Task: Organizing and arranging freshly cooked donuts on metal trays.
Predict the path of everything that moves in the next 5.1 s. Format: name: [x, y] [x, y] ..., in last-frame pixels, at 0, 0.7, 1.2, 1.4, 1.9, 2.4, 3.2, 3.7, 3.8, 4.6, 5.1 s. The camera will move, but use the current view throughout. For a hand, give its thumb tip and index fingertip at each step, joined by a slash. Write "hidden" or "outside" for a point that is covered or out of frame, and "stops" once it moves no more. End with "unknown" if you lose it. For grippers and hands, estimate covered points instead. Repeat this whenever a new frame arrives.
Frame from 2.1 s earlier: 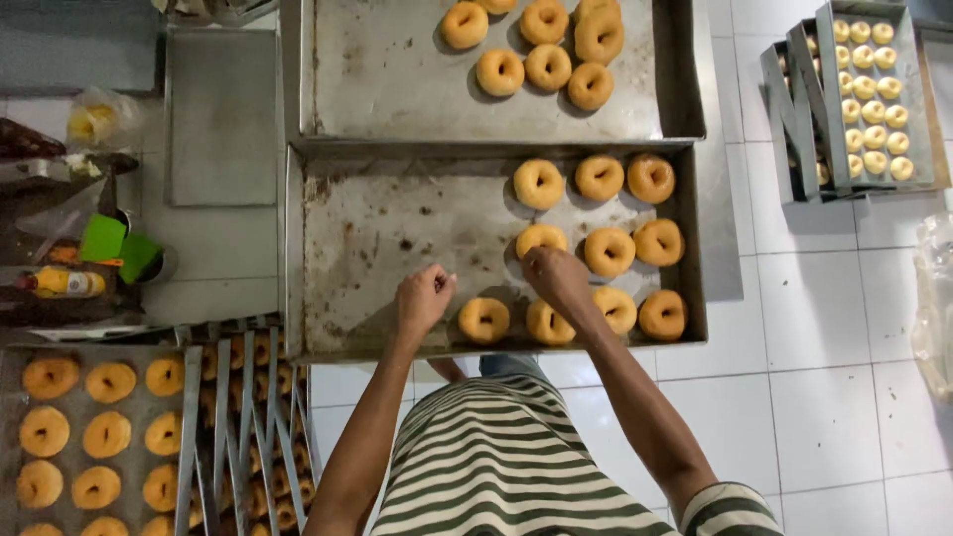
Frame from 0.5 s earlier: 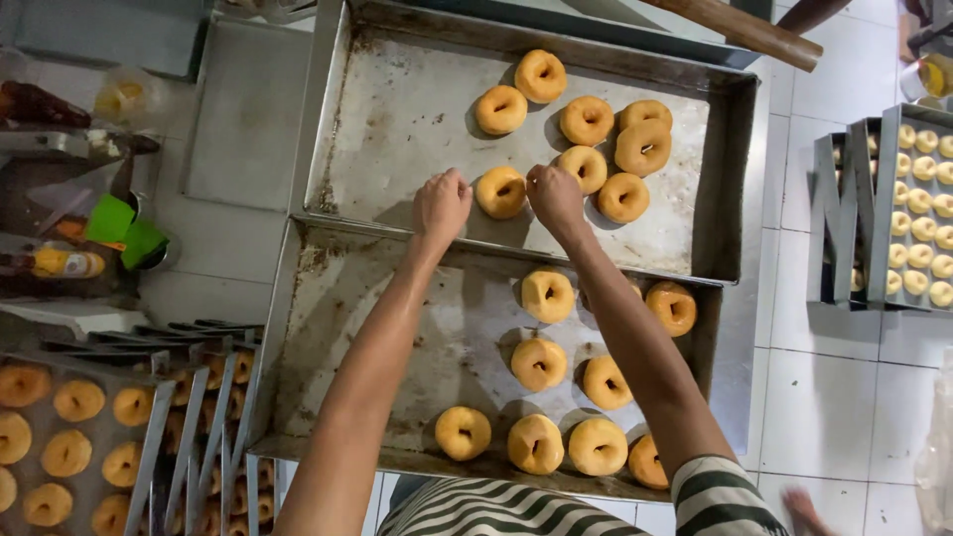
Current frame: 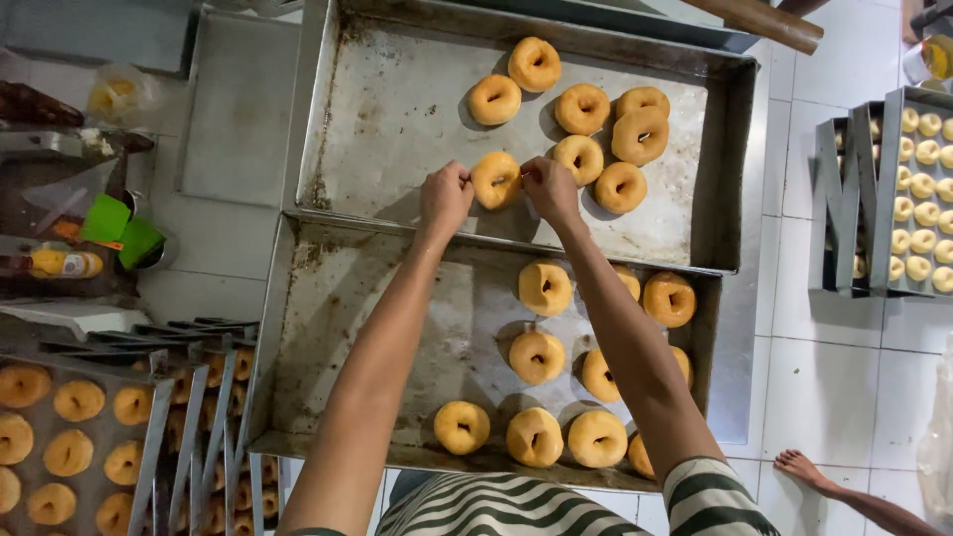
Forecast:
golden ring donut: [496, 180] [441, 335] [424, 370] [421, 375] [404, 434] [409, 443] stops
golden ring donut: [619, 188] [619, 188] [619, 188] [619, 188] [619, 188] [619, 188] [632, 204] [602, 219] [603, 221] [605, 219] [473, 306]
left hand: [469, 183]/[466, 179] [414, 346]/[407, 343] [404, 345]/[400, 335] [411, 339]/[407, 332] [403, 397]/[398, 389] [406, 396]/[403, 386] [453, 344]/[448, 330] [516, 286]/[513, 273] [546, 260]/[543, 251] [591, 232]/[580, 222] [453, 321]/[442, 314]
right hand: [526, 178]/[522, 171] [472, 326]/[472, 299] [450, 345]/[449, 326] [442, 355]/[440, 333] [431, 409]/[426, 384] [492, 387]/[489, 367] [660, 210]/[674, 205] [636, 215]/[653, 236] [648, 214]/[654, 229] [643, 227]/[641, 218] [502, 316]/[500, 297]

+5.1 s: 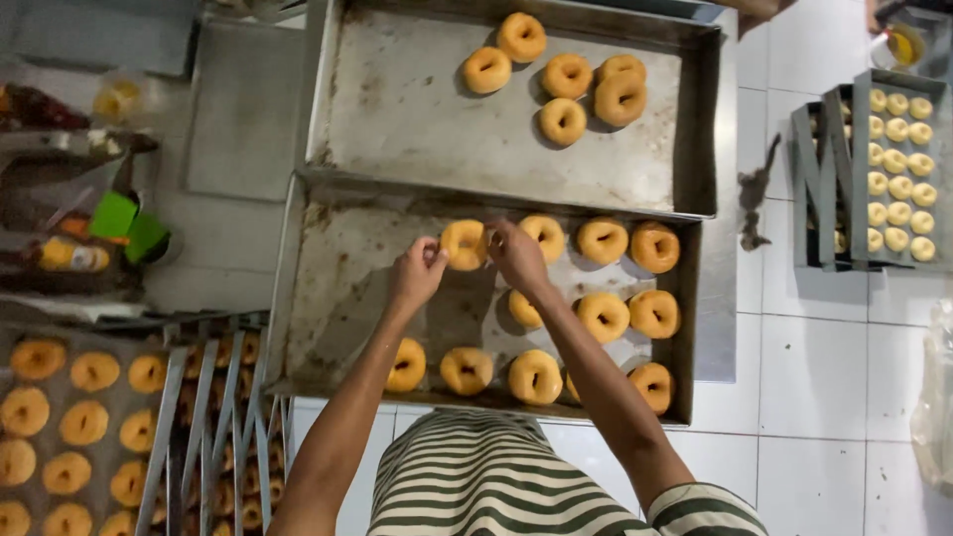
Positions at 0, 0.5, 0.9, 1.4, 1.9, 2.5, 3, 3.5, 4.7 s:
golden ring donut: [465, 244] [401, 296] [381, 315] [357, 338] [342, 352] [324, 368] stops
golden ring donut: [561, 121] [561, 121] [561, 121] [561, 121] [561, 121] [561, 121] [565, 128] [533, 161] [482, 244]
left hand: [445, 251]/[436, 248] [383, 300]/[362, 283] [429, 286]/[426, 264] [371, 335]/[359, 309] [373, 338]/[352, 315] [416, 313]/[401, 286] [463, 256]/[454, 231] [514, 156]/[505, 143] [455, 250]/[451, 241]
right hand: [491, 242]/[488, 225] [436, 302]/[428, 280] [484, 308]/[479, 288] [502, 314]/[496, 294] [518, 319]/[516, 304] [590, 192]/[593, 185] [572, 134]/[593, 128] [560, 160]/[561, 139] [513, 244]/[511, 236]

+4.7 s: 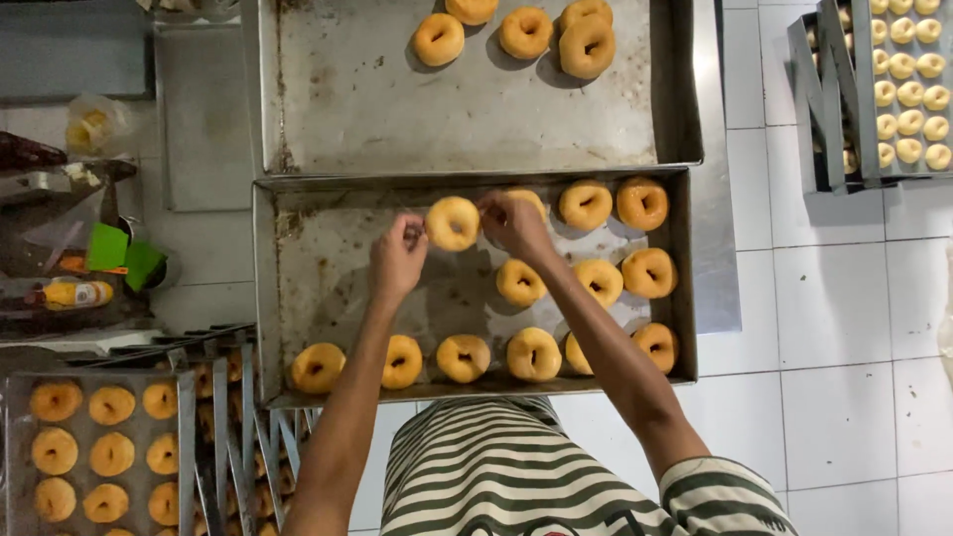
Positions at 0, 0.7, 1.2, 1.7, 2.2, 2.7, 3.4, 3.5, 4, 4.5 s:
golden ring donut: [453, 223] [459, 293] [459, 297] [461, 301] [465, 289] stops
large golden ring donut: [587, 48] [587, 48] [587, 48] [587, 48] [587, 48] [587, 48] [573, 86] [567, 96] [559, 111] [545, 103]
left hand: [426, 234]/[420, 226] [433, 295]/[426, 282] [443, 286]/[438, 263] [441, 287]/[434, 264] [439, 289]/[429, 269] [426, 274]/[419, 248] [455, 203]/[450, 179] [469, 194]/[467, 170] [519, 126]/[517, 106] [523, 123]/[518, 107]
right hand: [484, 218]/[481, 210] [491, 286]/[490, 275] [504, 288]/[500, 266] [500, 296]/[496, 269] [541, 211]/[546, 204] [605, 100]/[628, 78] [583, 94]/[600, 79] [581, 108]/[593, 99] [596, 113]/[596, 107] [571, 115]/[571, 108]

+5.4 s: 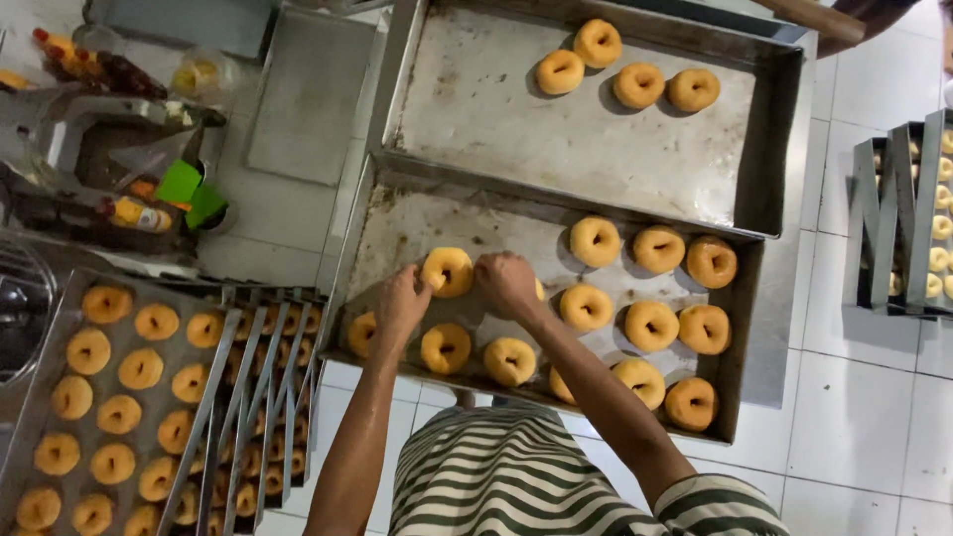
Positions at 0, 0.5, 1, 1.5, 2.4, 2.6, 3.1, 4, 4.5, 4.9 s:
large golden ring donut: [447, 272] [412, 274] [391, 266] [391, 264] [377, 271] stops
golden-brown ring donut: [637, 85] [637, 85] [637, 85] [637, 85] [637, 85] [630, 89] [612, 131] [606, 159] [608, 158] [618, 157]
left hand: [430, 282]/[413, 268] [391, 288]/[375, 268] [409, 286]/[378, 243] [407, 284]/[385, 239] [471, 272]/[455, 232] [483, 253]/[470, 215] [532, 218]/[523, 176] [519, 234]/[509, 193] [513, 238]/[502, 198] [513, 240]/[501, 200]
right hand: [479, 271]/[484, 272] [437, 276]/[439, 252] [467, 294]/[467, 264] [497, 296]/[494, 269] [624, 140]/[631, 131] [627, 115]/[638, 97] [616, 153]/[618, 133] [611, 158]/[621, 156] [610, 153]/[619, 153] [642, 146]/[645, 140]

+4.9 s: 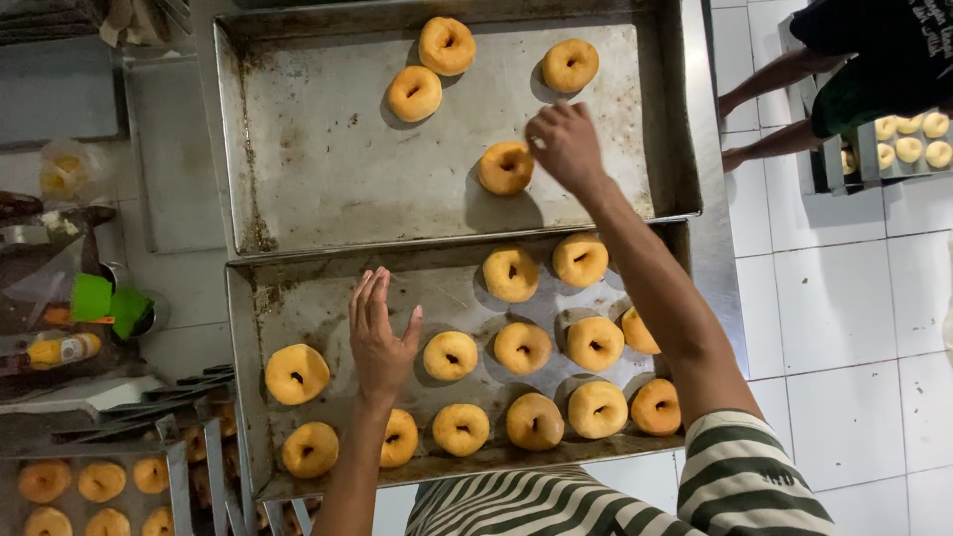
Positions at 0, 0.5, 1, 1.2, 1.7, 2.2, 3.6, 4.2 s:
golden-brown ring donut: [505, 168] [505, 168] [505, 168] [505, 168] [506, 156] [509, 184] [371, 317] [384, 344]
left hand: [417, 307]/[385, 273] [420, 307]/[391, 271] [472, 241]/[450, 202] [473, 190]/[465, 167] [476, 166]/[476, 158] [490, 194]/[474, 183] [346, 331]/[333, 318] [353, 370]/[341, 360]
right hand: [533, 143]/[533, 138] [728, 153]/[733, 164] [639, 139]/[661, 106] [557, 152]/[552, 141] [548, 153]/[533, 139] [544, 180]/[545, 173] [401, 305]/[397, 290] [415, 318]/[404, 303]

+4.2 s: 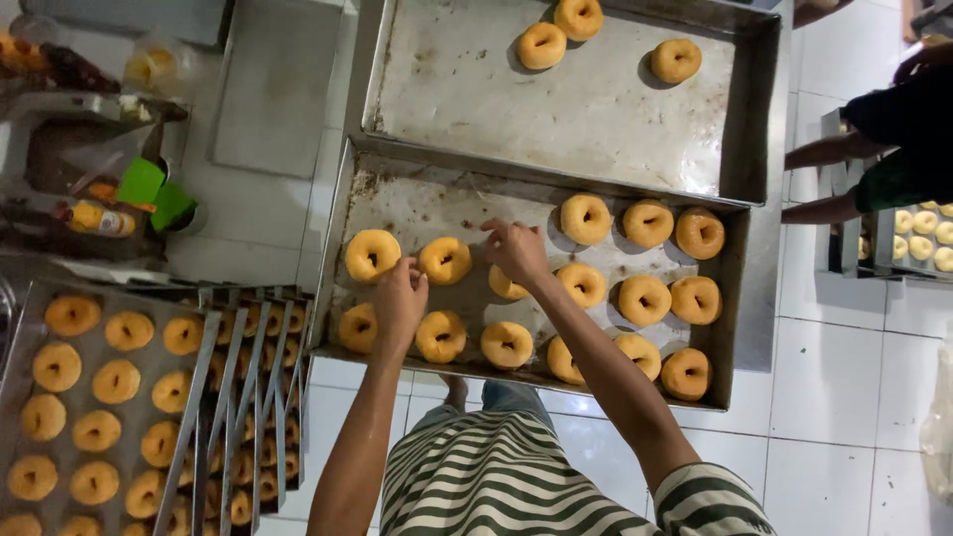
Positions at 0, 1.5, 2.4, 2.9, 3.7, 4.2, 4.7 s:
golden ring donut: [541, 46] [541, 46] [537, 107] [537, 110] [532, 123] [518, 203] [517, 209]
left hand: [424, 276]/[415, 264] [505, 130]/[495, 112] [514, 110]/[506, 98] [514, 110]/[512, 102] [510, 131]/[505, 116] [499, 210]/[491, 198] [497, 216]/[490, 204]
right hand: [490, 245]/[485, 229] [552, 85]/[552, 63] [557, 132]/[551, 113] [562, 114]/[564, 107] [558, 131]/[559, 121] [544, 205]/[542, 195] [539, 210]/[541, 203]

